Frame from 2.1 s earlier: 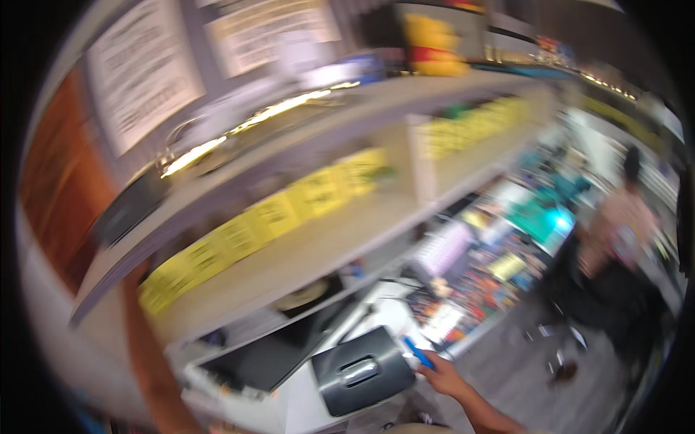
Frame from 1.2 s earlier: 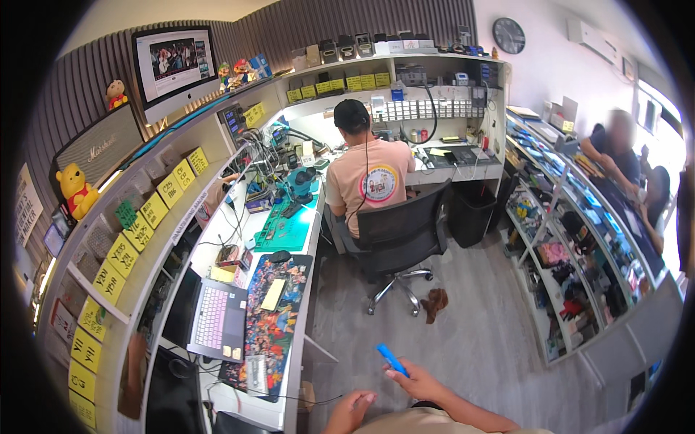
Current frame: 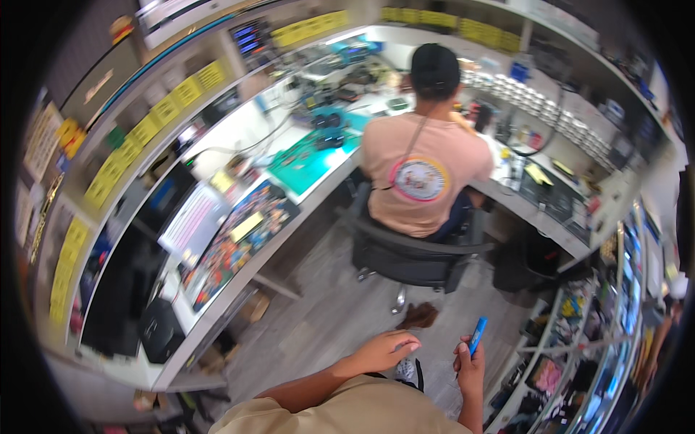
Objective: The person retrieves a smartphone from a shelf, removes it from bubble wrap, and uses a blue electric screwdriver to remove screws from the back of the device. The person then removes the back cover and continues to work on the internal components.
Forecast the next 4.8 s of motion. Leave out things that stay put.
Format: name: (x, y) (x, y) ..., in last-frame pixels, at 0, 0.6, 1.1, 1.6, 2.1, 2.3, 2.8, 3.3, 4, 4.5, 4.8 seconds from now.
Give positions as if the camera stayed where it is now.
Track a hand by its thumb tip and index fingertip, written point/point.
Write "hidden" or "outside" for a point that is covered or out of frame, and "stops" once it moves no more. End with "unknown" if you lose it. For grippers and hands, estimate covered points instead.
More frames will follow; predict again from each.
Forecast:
blue pen-shaped electric tool: (476, 340) (292, 335) (171, 392) (135, 386) (126, 373) (119, 366) (96, 366) (98, 365) (107, 376) (108, 371) (106, 369)
phone screen panel with orange flex cable: hidden hidden hidden hidden hidden hidden (52, 323) (103, 352) (111, 362) stops
clear bubble wrap sleeve: hidden hidden hidden hidden hidden hidden (52, 323) (103, 351) (111, 362) (113, 358) (111, 357)
bubble-wrapped phone screen with red tab: hidden hidden (46, 307) (46, 307) (46, 307) hidden hidden hidden (54, 292) (49, 306) (51, 304)
left hand: (415, 347)/(418, 345) (288, 377)/(293, 371) (182, 392)/(185, 383) (141, 386)/(147, 385) (132, 374)/(136, 372) (126, 366)/(130, 367) (106, 363)/(103, 360) (105, 358)/(105, 356) (114, 370)/(115, 369) (115, 366)/(118, 367) (113, 365)/(114, 363)
right hand: (462, 346)/(463, 340) (301, 343)/(300, 334) (183, 400)/(170, 389) (59, 302)/(58, 299) (51, 272)/(51, 265) (51, 270)/(51, 263) (55, 319)/(50, 322) (60, 317)/(60, 313) (47, 278)/(45, 265) (50, 299)/(48, 293) (53, 289)/(49, 300)

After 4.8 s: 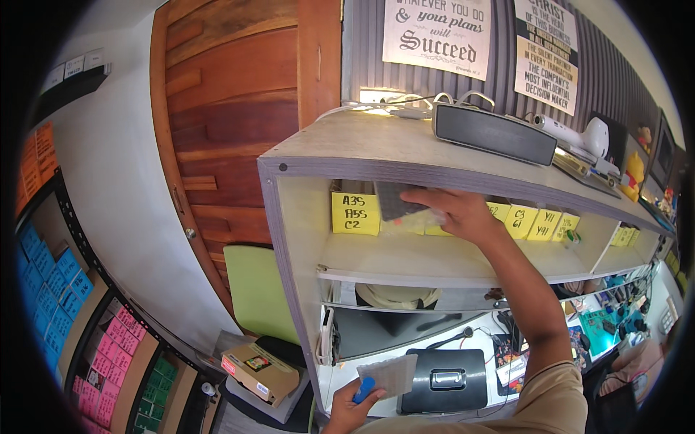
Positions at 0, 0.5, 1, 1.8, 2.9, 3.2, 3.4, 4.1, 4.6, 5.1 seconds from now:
blue pen-shaped electric tool: (364, 390) (362, 391) (343, 381) (367, 377) (380, 369) (371, 369) stops
phone screen panel with orange flex cable: (386, 378) (382, 378) (378, 368) (395, 366) (448, 381) (444, 385) (444, 377) (457, 364) (469, 370) (435, 384)
clear bubble wrap sleeve: (388, 376) (384, 377) (378, 366) (395, 365) (448, 381) (445, 385) (444, 377) (458, 364) (475, 369) (449, 391)
bubble-wrapped phone screen with red tab: (406, 203) (421, 193) (440, 317) (443, 379) (448, 373) stops
left hand: (382, 391)/(378, 385) (382, 392)/(376, 385) (374, 384)/(368, 377) (394, 380)/(386, 385) (377, 369)/(374, 357) (421, 368)/(423, 365) (419, 371)/(434, 371) (426, 375)/(435, 373) (439, 370)/(439, 369) (397, 357)/(414, 352)
right hand: (436, 201)/(406, 192) (443, 195)/(433, 181) (453, 322)/(445, 298) (447, 371)/(447, 365) (458, 399)/(454, 401) (469, 377)/(465, 374) (457, 354)/(453, 351) (482, 340)/(479, 334) (517, 349)/(510, 347) (464, 399)/(461, 385)

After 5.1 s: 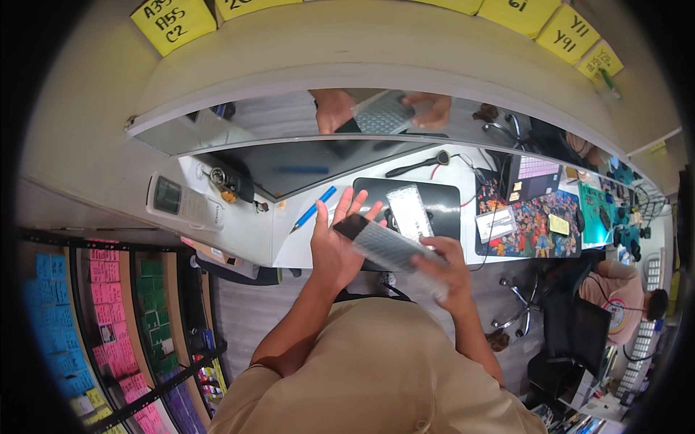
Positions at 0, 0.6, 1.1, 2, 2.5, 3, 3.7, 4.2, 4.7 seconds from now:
blue pen-shaped electric tool: (314, 208) (314, 208) (314, 208) (314, 208) (314, 208) (314, 208) (314, 208) (314, 208) (305, 190)
phone screen panel with orange flex cable: (380, 243) (379, 250) (313, 232) (297, 262) (301, 266) (484, 329) (545, 398) (530, 388) (481, 339)
clear bubble wrap sleeve: (400, 257) (392, 269) (321, 246) (291, 273) (295, 284) (475, 337) (541, 406) (523, 397) (478, 352)
bubble-wrapped phone screen with red tab: (409, 214) (409, 214) (408, 215) outside outside hidden hidden hidden hidden
left hand: (323, 202)/(355, 189) (328, 207)/(375, 188) (304, 237)/(305, 227) (283, 267)/(286, 251) (286, 266)/(292, 250) (464, 345)/(489, 306) (548, 381)/(535, 384) (478, 338)/(476, 330) (296, 195)/(290, 189)
right hand: (420, 272)/(417, 251) (400, 260)/(388, 245) (404, 235)/(425, 209) unknown

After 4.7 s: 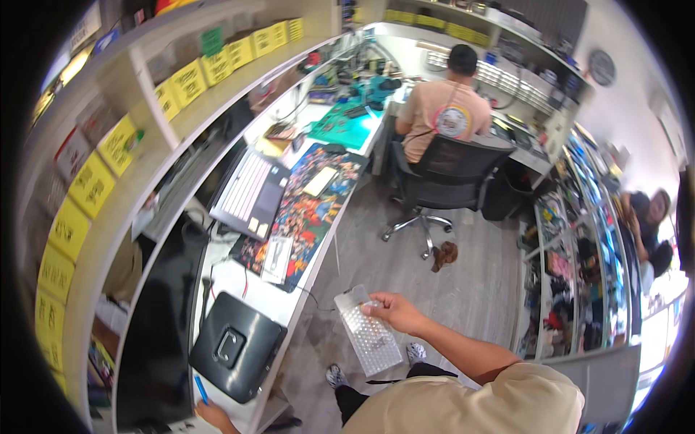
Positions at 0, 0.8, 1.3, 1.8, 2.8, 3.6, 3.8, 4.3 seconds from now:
blue pen-shaped electric tool: (202, 392) (526, 232) (561, 214) (584, 156) hidden (626, 211) (623, 213) (613, 201)
phone screen panel with orange flex cable: (366, 325) (512, 251) (586, 206) (600, 204) (593, 168) (605, 175) (604, 187) (594, 186)
clear bubble wrap sleeve: (371, 337) (521, 257) (569, 222) (594, 161) (603, 165) stops
left hand: (207, 399)/(201, 400) (516, 256)/(507, 258) (563, 225)/(559, 227) (590, 160)/(585, 162) (593, 170)/(592, 175) (607, 172)/(604, 177) (607, 184)/(603, 186) (597, 187)/(594, 189)
right hand: (365, 309)/(364, 302) (520, 252)/(516, 250) (596, 203)/(589, 206) (608, 204)/(603, 204) (601, 172)/(600, 169) (623, 216)/(619, 216) (623, 217)/(614, 215) (611, 204)/(604, 203)

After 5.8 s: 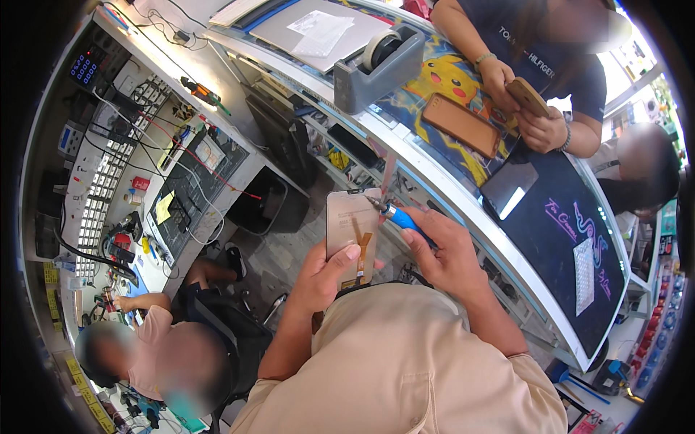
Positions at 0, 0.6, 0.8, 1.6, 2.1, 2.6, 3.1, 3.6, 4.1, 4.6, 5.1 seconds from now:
blue pen-shaped electric tool: (404, 221) (403, 224) (403, 224) (406, 228) (405, 228) (407, 225) (411, 227) (425, 226) (420, 228) stops
phone screen panel with orange flex cable: (352, 238) (354, 241) (354, 241) (356, 242) (356, 242) (356, 241) (362, 238) (374, 237) (369, 239) stops
left hand: (354, 246)/(371, 233) (355, 251)/(372, 237) (355, 250)/(372, 237) (358, 250)/(376, 237) (358, 251)/(375, 240) (358, 248)/(375, 238) (364, 247)/(382, 235) (378, 245)/(395, 233) (372, 249)/(390, 238) stops
right hand: (407, 235)/(402, 212) (407, 238)/(402, 215) (407, 239)/(402, 216) (411, 241)/(406, 218) (410, 242)/(403, 221) (409, 239)/(404, 219) (415, 240)/(410, 220) (428, 239)/(425, 218) (423, 243)/(419, 222) (419, 244)/(415, 224) (418, 244)/(414, 225)

